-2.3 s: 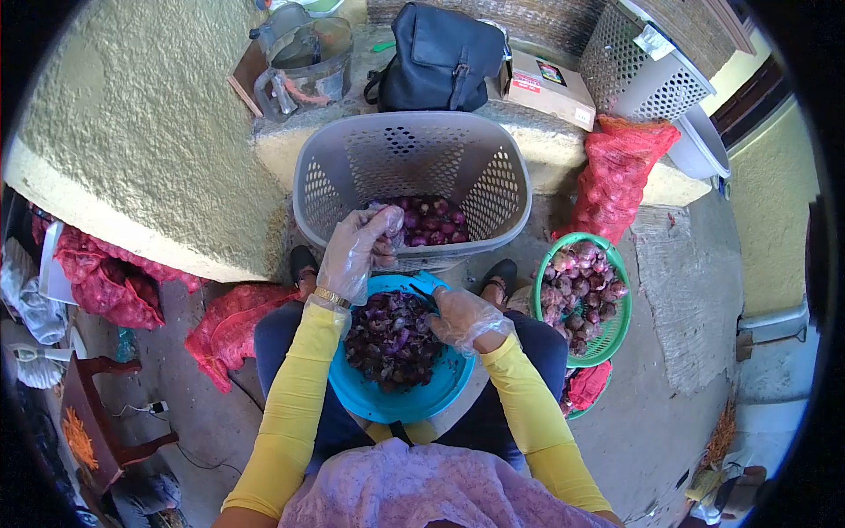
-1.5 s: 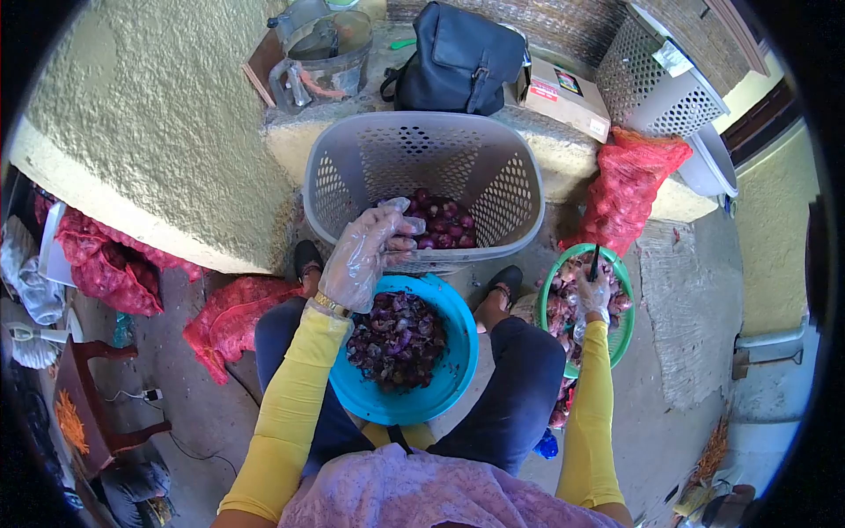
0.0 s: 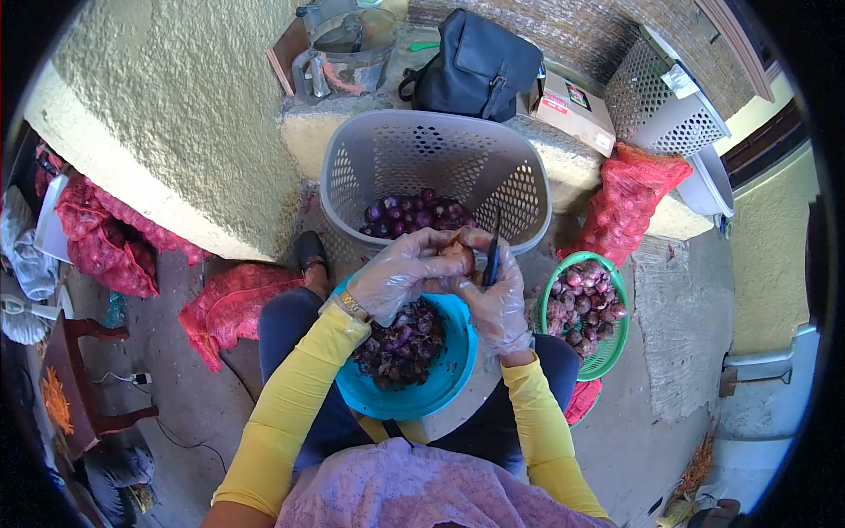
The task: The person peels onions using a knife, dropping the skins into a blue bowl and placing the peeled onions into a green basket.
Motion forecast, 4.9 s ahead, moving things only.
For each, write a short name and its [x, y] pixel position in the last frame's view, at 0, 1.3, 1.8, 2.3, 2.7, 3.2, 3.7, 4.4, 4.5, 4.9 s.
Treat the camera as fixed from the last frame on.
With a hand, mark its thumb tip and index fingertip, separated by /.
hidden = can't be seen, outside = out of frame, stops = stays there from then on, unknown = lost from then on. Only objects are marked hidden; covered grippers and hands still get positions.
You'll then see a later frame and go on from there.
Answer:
knife with dark blue handle: [492, 255] [484, 249] [452, 224] [446, 236] [445, 241] [445, 251] [439, 255] [436, 249] [431, 248] [429, 250]
pale reddish onion: [457, 257] [421, 225] [410, 235] [417, 242] [418, 249] [418, 257] [415, 249] [414, 245] [412, 246] [407, 241]
left hand: [457, 256]/[462, 242] [408, 210]/[434, 201] [384, 195]/[430, 217] [400, 200]/[432, 228] [407, 199]/[434, 227] [421, 216]/[440, 251] [414, 213]/[429, 241] [407, 218]/[425, 239] [400, 213]/[422, 234] [379, 216]/[411, 228]
right hand: [450, 278]/[468, 239] [472, 263]/[467, 258] [418, 260]/[446, 221] [421, 262]/[453, 241] [418, 268]/[451, 239] [416, 274]/[444, 252] [406, 269]/[431, 265] [406, 264]/[437, 257] [404, 265]/[434, 262] [406, 248]/[419, 269]

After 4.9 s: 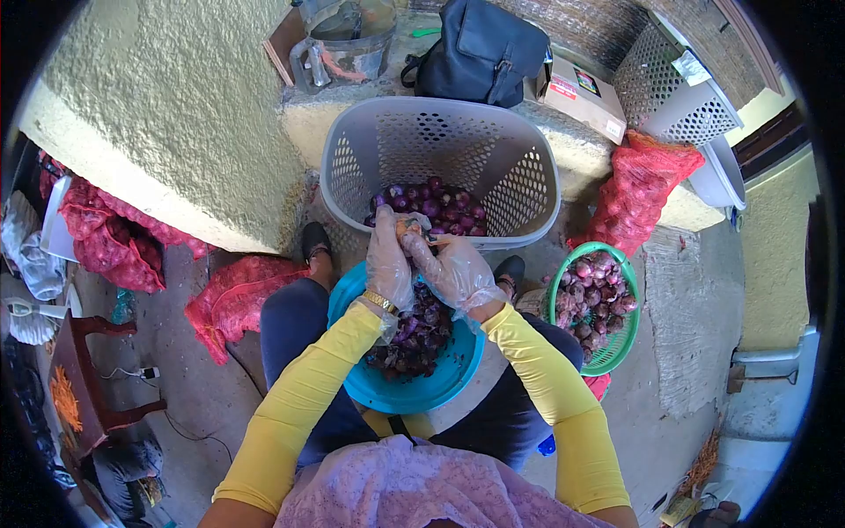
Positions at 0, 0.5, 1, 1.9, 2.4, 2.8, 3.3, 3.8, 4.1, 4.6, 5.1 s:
knife with dark blue handle: [430, 242] [436, 242] [440, 235] [439, 231] [426, 233] [436, 231] [427, 228] [431, 235] [423, 235] [457, 254] [453, 273]
pale reddish onion: [408, 232] [412, 226] [418, 221] [418, 220] [408, 224] [414, 220] [411, 221] [411, 220] [409, 218] [383, 212] [382, 208]
left hand: [379, 207]/[412, 219] [391, 202]/[422, 212] [386, 192]/[423, 206] [389, 191]/[436, 207] [367, 204]/[412, 204] [380, 193]/[428, 203] [372, 204]/[417, 202] [381, 199]/[428, 209] [377, 199]/[424, 199] [354, 187]/[393, 188] [354, 179]/[393, 186]
right hand: [406, 240]/[421, 261] [403, 243]/[429, 251] [417, 232]/[424, 253] [415, 238]/[427, 255] [405, 243]/[407, 254] [411, 236]/[420, 242] [410, 236]/[407, 251] [407, 242]/[421, 246] [401, 243]/[402, 247] [453, 264]/[462, 261] [433, 285]/[458, 278]

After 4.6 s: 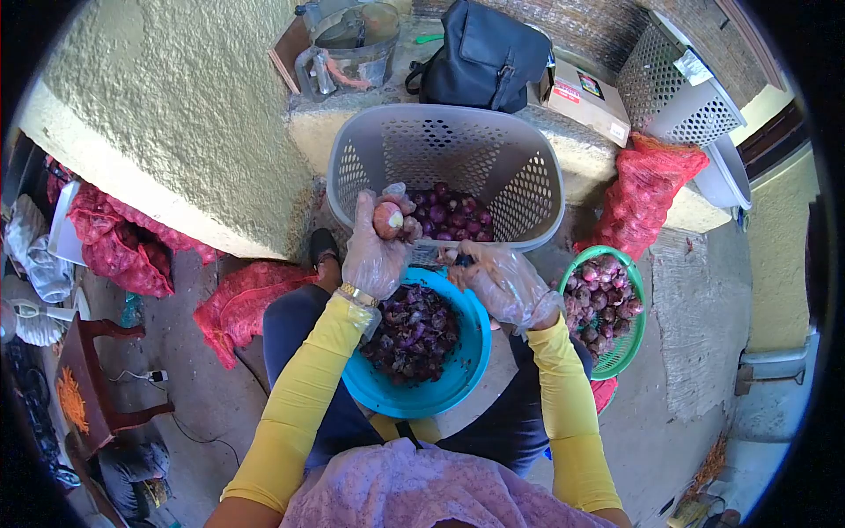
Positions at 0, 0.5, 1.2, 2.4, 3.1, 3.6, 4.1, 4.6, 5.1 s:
knife with dark blue handle: [461, 260] [457, 279] [464, 244] [446, 254] [438, 250] [446, 253] [449, 248] [445, 255] [457, 257]
pale reddish onion: [388, 219] [387, 215] [402, 211] [420, 236] [421, 238] [415, 227] [415, 226] [424, 244] [438, 245]
left hand: [360, 194]/[398, 195] [360, 187]/[398, 193] [414, 216]/[401, 189] [420, 254]/[428, 222] [423, 258]/[430, 228] [426, 253]/[428, 218] [403, 206]/[422, 208] [413, 211]/[437, 236] [421, 212]/[458, 244]
right hand: [457, 269]/[466, 266] [437, 291]/[462, 283] [467, 255]/[452, 251] [443, 281]/[455, 246] [430, 282]/[439, 257] [432, 271]/[437, 257] [449, 270]/[457, 231] [456, 280]/[454, 235] [467, 288]/[464, 238]

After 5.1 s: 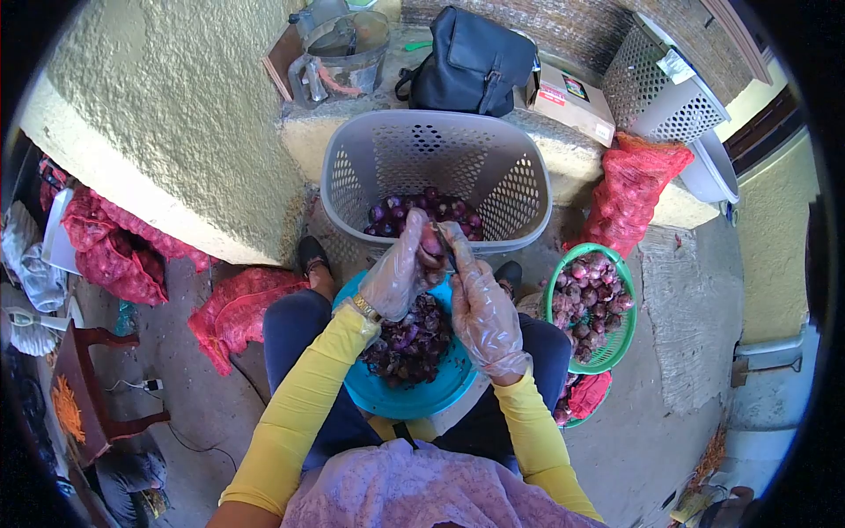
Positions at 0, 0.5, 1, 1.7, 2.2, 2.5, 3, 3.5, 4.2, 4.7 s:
knife with dark blue handle: [449, 253] [456, 257] [455, 255] [458, 261] [486, 243] [474, 211] [471, 225] [458, 239] [468, 237] [494, 203]
pale reddish onion: [430, 243] [437, 247] [443, 248] [441, 248] [415, 220] [416, 221] [423, 221] [391, 216] [390, 239] [395, 220]
left hand: [413, 211]/[449, 242] [431, 225]/[454, 231] [436, 227]/[443, 247] [435, 226]/[435, 249] [398, 199]/[434, 207] [417, 220]/[417, 192] [420, 217]/[430, 200] [379, 202]/[396, 184] [382, 205]/[416, 228] [386, 215]/[409, 187]
right hand: [459, 282]/[455, 234] [467, 286]/[469, 242] [461, 292]/[471, 251] [468, 291]/[474, 254] [494, 251]/[478, 243] [455, 223]/[452, 219] [432, 248]/[448, 226] [470, 244]/[456, 264] [469, 259]/[461, 254] [500, 219]/[471, 220]

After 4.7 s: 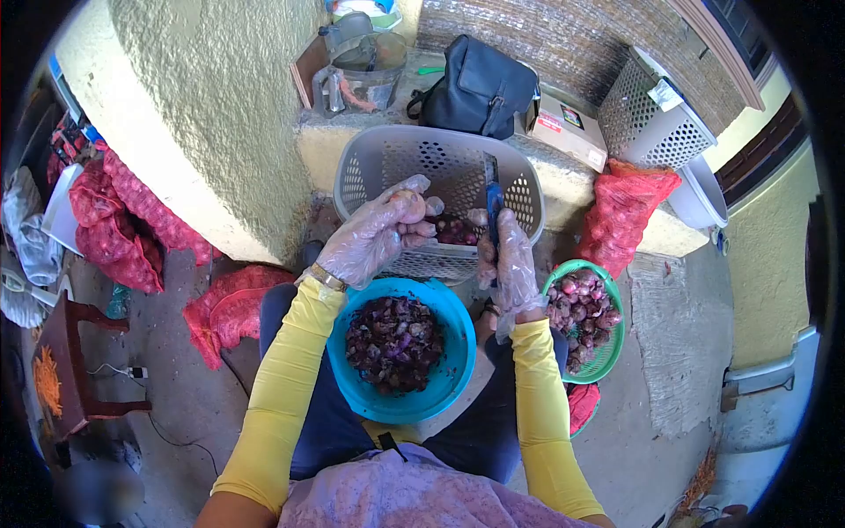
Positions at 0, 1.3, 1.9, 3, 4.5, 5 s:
knife with dark blue handle: [494, 202] [454, 239] [453, 236] [449, 239] [452, 243] [449, 247]
pale reddish onion: [408, 207] [418, 226] [417, 230] [418, 237] stops
left hand: [403, 199]/[421, 183] [397, 202]/[435, 209] [398, 198]/[442, 219] [405, 205]/[442, 233] [404, 202]/[432, 233] [410, 205]/[427, 233]
right hand: [499, 215]/[473, 217] [430, 252]/[454, 243] [429, 253]/[457, 236] [426, 256]/[454, 240] [430, 246]/[454, 257] [427, 252]/[452, 261]

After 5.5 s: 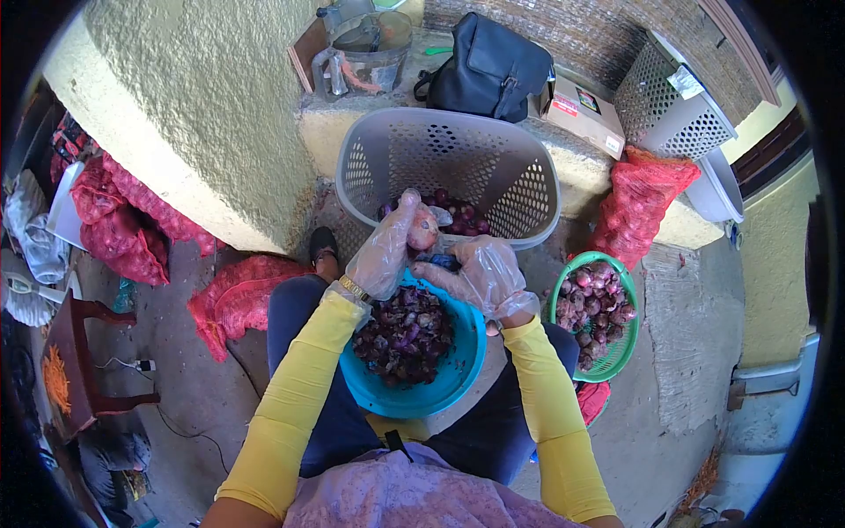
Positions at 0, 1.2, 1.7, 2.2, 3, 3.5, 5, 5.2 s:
knife with dark blue handle: [441, 260] [455, 235] [457, 235] [456, 238] [445, 253] [451, 234] [445, 260] [447, 246]
pale reddish onion: [421, 231] [424, 229] [424, 230] [425, 232] [421, 228] [423, 230] [409, 217] [413, 217]
left hand: [406, 193]/[437, 219] [414, 190]/[442, 222] [409, 193]/[448, 215] [417, 199]/[440, 225] [413, 194]/[438, 227] [409, 198]/[446, 220] [385, 182]/[426, 196] [399, 190]/[432, 195]
right hand: [417, 276]/[448, 264] [430, 244]/[468, 252] [430, 244]/[467, 251] [431, 243]/[468, 257] [420, 266]/[445, 254] [430, 249]/[460, 236] [417, 273]/[431, 249] [422, 264]/[441, 242]

